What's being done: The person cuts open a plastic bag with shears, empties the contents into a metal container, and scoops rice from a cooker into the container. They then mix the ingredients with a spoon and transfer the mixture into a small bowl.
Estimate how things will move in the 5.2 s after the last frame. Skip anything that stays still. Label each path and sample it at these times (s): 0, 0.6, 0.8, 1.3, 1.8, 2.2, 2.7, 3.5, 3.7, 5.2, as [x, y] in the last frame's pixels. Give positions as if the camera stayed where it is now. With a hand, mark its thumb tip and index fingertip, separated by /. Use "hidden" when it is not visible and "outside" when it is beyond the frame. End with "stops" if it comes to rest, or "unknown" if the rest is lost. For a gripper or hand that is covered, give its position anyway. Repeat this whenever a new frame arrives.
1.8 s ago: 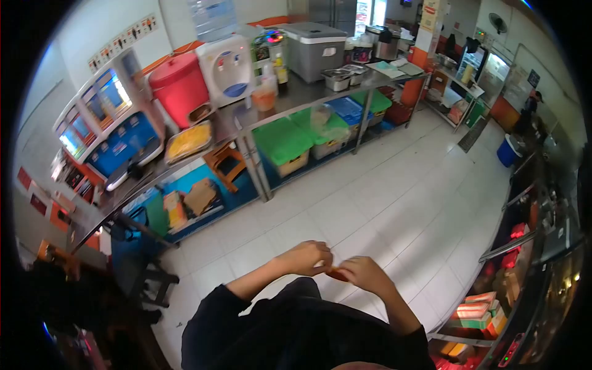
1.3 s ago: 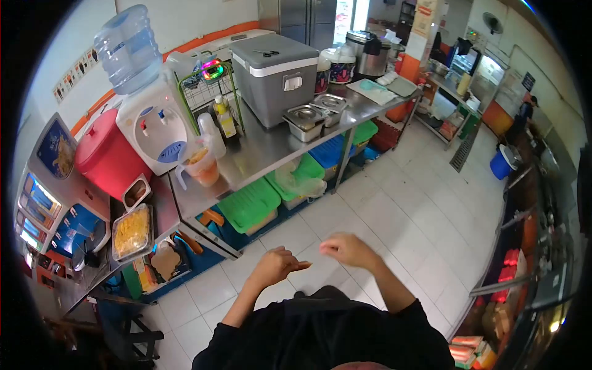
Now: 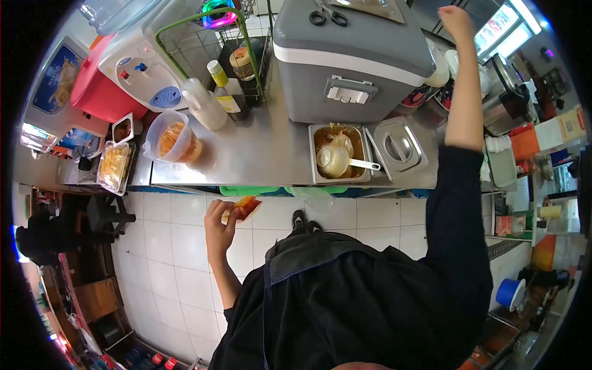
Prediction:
plastic packet of red sauce: [242, 209] [237, 187] [232, 195] [211, 193] [257, 183] [254, 144] [253, 133] [304, 151] [310, 153] [253, 141]
small yellow bowl lined with plastic: [333, 159] [332, 160] [349, 149] [265, 138] stops
black-handled scissors: [326, 13] [326, 13] [326, 13] [326, 13] [326, 13] [326, 13] [319, 10] [335, 197] [340, 195] [292, 169]
left hand: [236, 208]/[233, 206] [232, 186]/[230, 185] [226, 192]/[223, 192] [202, 194]/[202, 192] [251, 172]/[240, 152] [246, 142]/[256, 128] [254, 134]/[254, 125] [317, 160]/[310, 144] [324, 164]/[318, 146] [246, 134]/[256, 130]
right hand: [442, 17]/[443, 20] [344, 145]/[349, 144] [356, 129]/[352, 130] [260, 148]/[258, 145] [262, 176]/[260, 168] [262, 132]/[270, 126] [341, 11]/[339, 12] [328, 211]/[330, 188] [333, 207]/[336, 186] [293, 176]/[300, 177]

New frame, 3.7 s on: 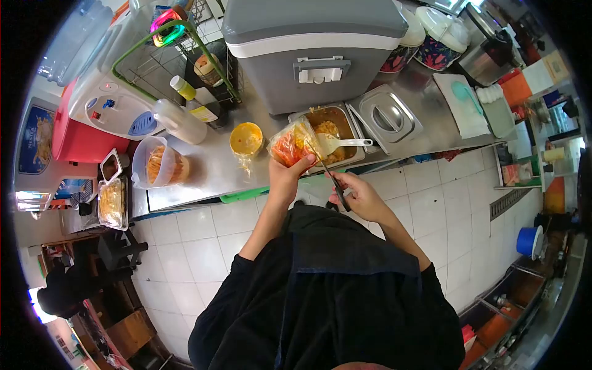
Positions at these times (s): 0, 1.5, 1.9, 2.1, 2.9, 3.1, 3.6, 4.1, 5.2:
plastic packet of red sauce: [293, 145] [235, 146] [254, 141] [301, 131] [325, 134] [322, 136] [323, 139] [322, 140] [335, 140]
black-handled scissors: [334, 182] [280, 166] [274, 154] [277, 159] stops
left hand: [311, 154]/[300, 136] [226, 141]/[235, 134] [240, 130]/[253, 127] [291, 116]/[297, 120] [311, 129]/[312, 127] [311, 129]/[312, 128] [309, 135]/[319, 128] [313, 135]/[314, 128] [330, 133]/[331, 127]
right hand: [330, 196]/[329, 173] [283, 172]/[291, 171] [276, 170]/[279, 168] [323, 143]/[328, 141] [343, 126]/[344, 125] [330, 125]/[337, 122] [333, 134]/[337, 128] [327, 128]/[326, 125] [346, 133]/[347, 130]

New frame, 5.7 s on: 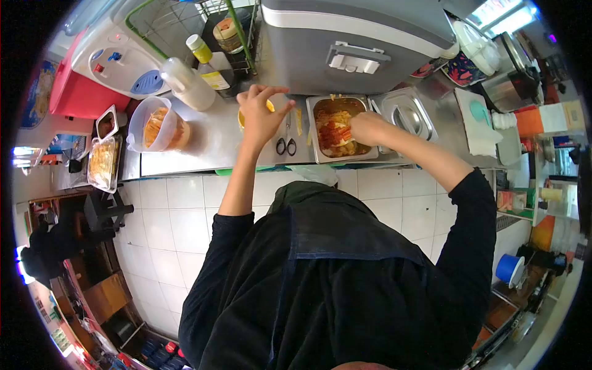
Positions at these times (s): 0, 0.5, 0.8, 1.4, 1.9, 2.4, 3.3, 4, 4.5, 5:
plastic packet of red sauce: [350, 136] [347, 135] [346, 135] [350, 132] [349, 121] [352, 122] [357, 124] [449, 209] [506, 219] [524, 208]
cut-off plastic strip: [299, 120] [299, 120] [299, 120] [302, 113] [294, 121] [274, 135] [268, 142] [446, 195] [513, 226] [531, 207]
left hand: [290, 101]/[284, 90] [308, 137]/[294, 128] [311, 138]/[295, 125] [296, 119]/[295, 120] [287, 126]/[286, 123] [270, 139]/[268, 135] [265, 147]/[265, 143] [430, 200]/[426, 180] [503, 219]/[509, 204] [525, 207]/[529, 199]
right hand: [361, 132]/[365, 132] [349, 131]/[360, 134] [351, 131]/[355, 127] [351, 132]/[349, 127] [348, 120]/[356, 124] [360, 129]/[362, 129] [356, 123]/[360, 121] [449, 214]/[449, 202] [505, 224]/[505, 219] [525, 209]/[524, 208]

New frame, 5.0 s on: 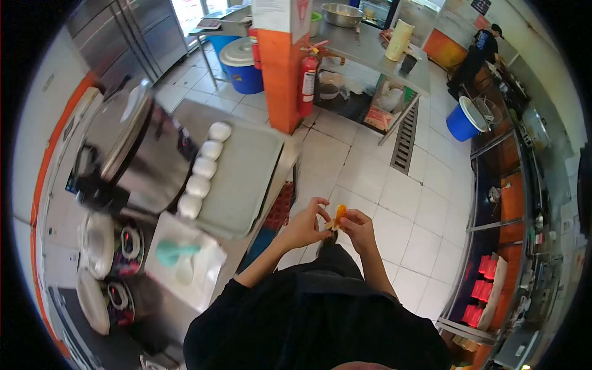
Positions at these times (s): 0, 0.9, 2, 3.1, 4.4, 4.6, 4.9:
plastic packet of red sauce: [340, 215] [225, 76] [141, 125] hidden hidden hidden hidden
left hand: [328, 230]/[326, 202] [239, 94]/[229, 92] [192, 123]/[189, 133] [195, 112]/[203, 108] [300, 121]/[304, 127] [321, 137]/[323, 142] [366, 166]/[367, 167]
right hand: [341, 217]/[343, 210] [226, 73]/[224, 76] [140, 124]/[141, 125] [140, 177]/[143, 176] [191, 122]/[197, 128] [195, 119]/[197, 128] [210, 116]/[212, 125]

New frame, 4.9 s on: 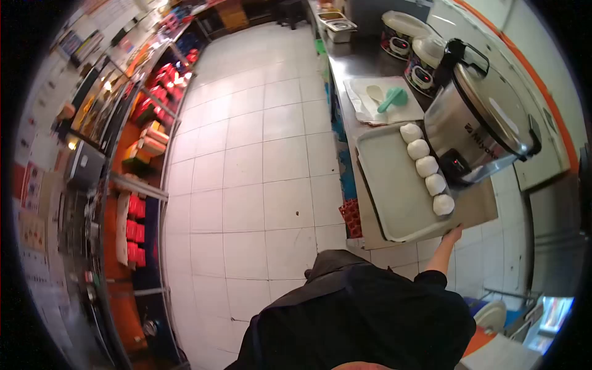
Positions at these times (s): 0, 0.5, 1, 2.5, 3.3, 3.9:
small yellow bowl lined with plastic: hidden hidden [331, 8] [331, 8] [332, 15] [344, 49]
metal container of food: [332, 17] [332, 17] [332, 17] [374, 60] stops
teal rice mold scoop: [394, 97] [394, 97] [396, 96] [401, 76] [388, 70] [407, 104]
left hand: [296, 294]/[295, 295] [272, 185]/[271, 190] [309, 36]/[310, 38] [358, 53]/[359, 57] [333, 19]/[338, 12] [339, 52]/[355, 41]
right hand: [465, 221]/[458, 220] [463, 221]/[467, 227] [393, 99]/[409, 100] [397, 82]/[408, 79] [379, 74]/[395, 69] [401, 108]/[414, 111]

